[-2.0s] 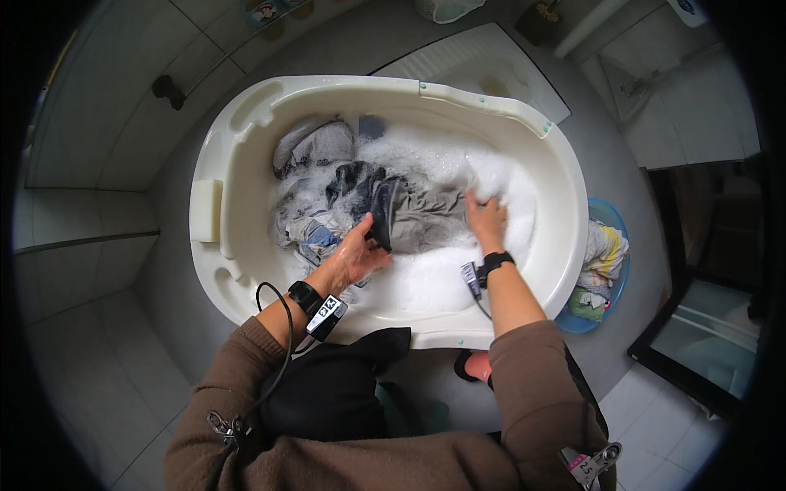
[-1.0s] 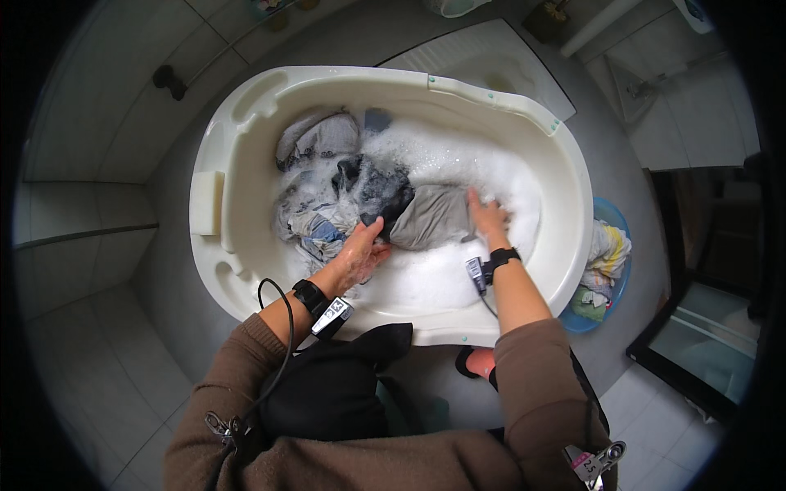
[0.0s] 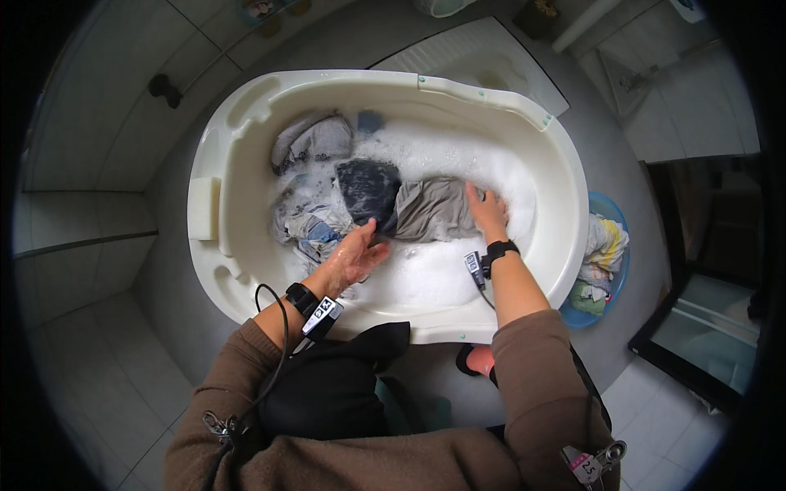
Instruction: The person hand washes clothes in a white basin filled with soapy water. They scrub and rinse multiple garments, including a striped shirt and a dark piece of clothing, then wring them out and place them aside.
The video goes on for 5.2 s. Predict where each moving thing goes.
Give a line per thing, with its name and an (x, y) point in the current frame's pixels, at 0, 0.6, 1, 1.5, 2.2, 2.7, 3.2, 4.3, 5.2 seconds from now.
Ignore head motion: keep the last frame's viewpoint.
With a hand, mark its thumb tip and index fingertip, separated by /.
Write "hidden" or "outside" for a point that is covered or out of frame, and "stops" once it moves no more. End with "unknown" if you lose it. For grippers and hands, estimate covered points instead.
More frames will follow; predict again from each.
gray garment with dark panel and brown lining: (408, 206) (375, 209) (411, 205) (375, 204) (386, 205) (378, 212) (376, 202) (379, 169) (387, 192)
left hand: (374, 216)/(384, 224) (387, 218)/(399, 217) (377, 210)/(389, 218) (367, 214)/(383, 216) (367, 204)/(391, 221) (386, 218)/(399, 219) (355, 199)/(387, 206) (440, 224)/(429, 165) (352, 182)/(373, 181)
right hand: (462, 186)/(483, 196) (359, 198)/(371, 196) (470, 190)/(483, 200) (336, 253)/(345, 247) (400, 224)/(413, 222) (385, 179)/(400, 185) (401, 215)/(417, 208) (373, 184)/(391, 163) (480, 191)/(479, 192)

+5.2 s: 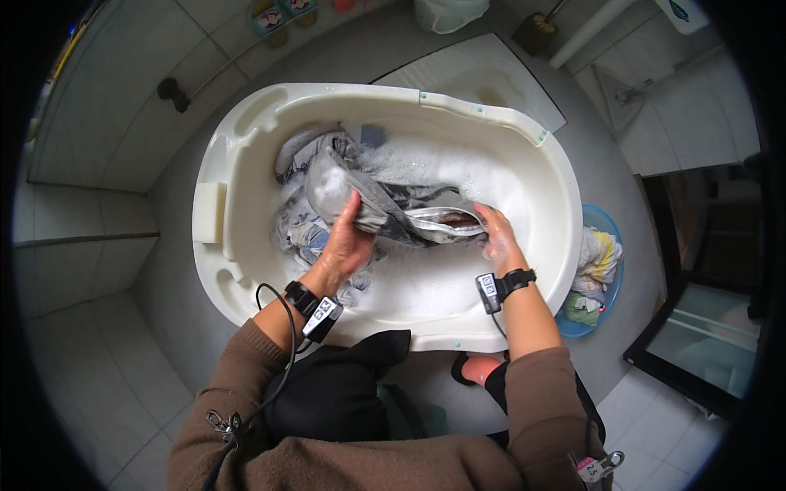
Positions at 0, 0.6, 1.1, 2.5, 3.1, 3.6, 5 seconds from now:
gray garment with dark panel and brown lining: (387, 204) (362, 204) (384, 212) (376, 210) (393, 222) (379, 211) (410, 214)
left hand: (354, 193)/(374, 193) (375, 208)/(399, 226) (377, 218)/(392, 223) (362, 209)/(385, 221) (378, 217)/(393, 221) (386, 235)/(376, 236) (345, 203)/(351, 205)
right hand: (477, 205)/(476, 206) (394, 239)/(407, 227) (408, 188)/(421, 190) (403, 224)/(422, 218) (426, 194)/(444, 205) (392, 225)/(402, 214) (444, 244)/(465, 233)

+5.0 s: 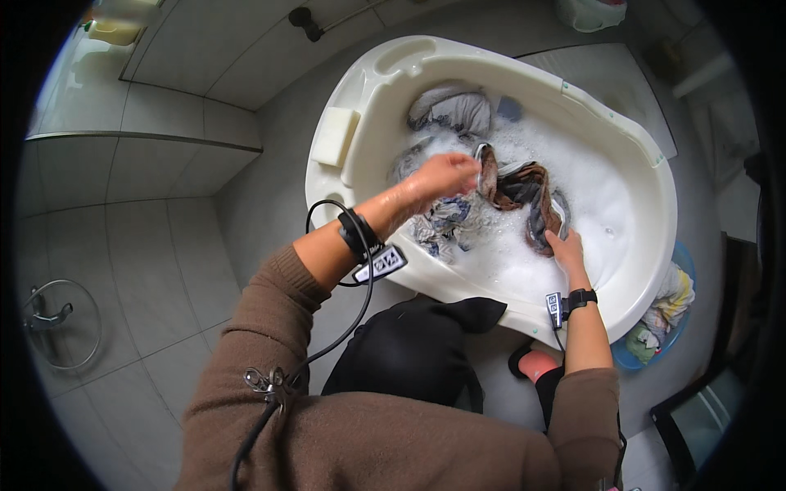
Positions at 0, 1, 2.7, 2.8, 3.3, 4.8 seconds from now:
gray garment with dark panel and brown lining: (522, 194) (529, 193) (511, 173) (511, 171) (510, 189) (570, 215)
left hand: (481, 161)/(482, 166) (484, 201)/(488, 196) (508, 160)/(528, 178) (519, 176)/(532, 182) (503, 169)/(511, 195) (421, 153)/(425, 142)
right hand: (546, 233)/(567, 229) (547, 236)/(568, 235) (484, 180)/(502, 176) (527, 148)/(539, 164) (527, 196)/(541, 197) (684, 248)/(685, 246)

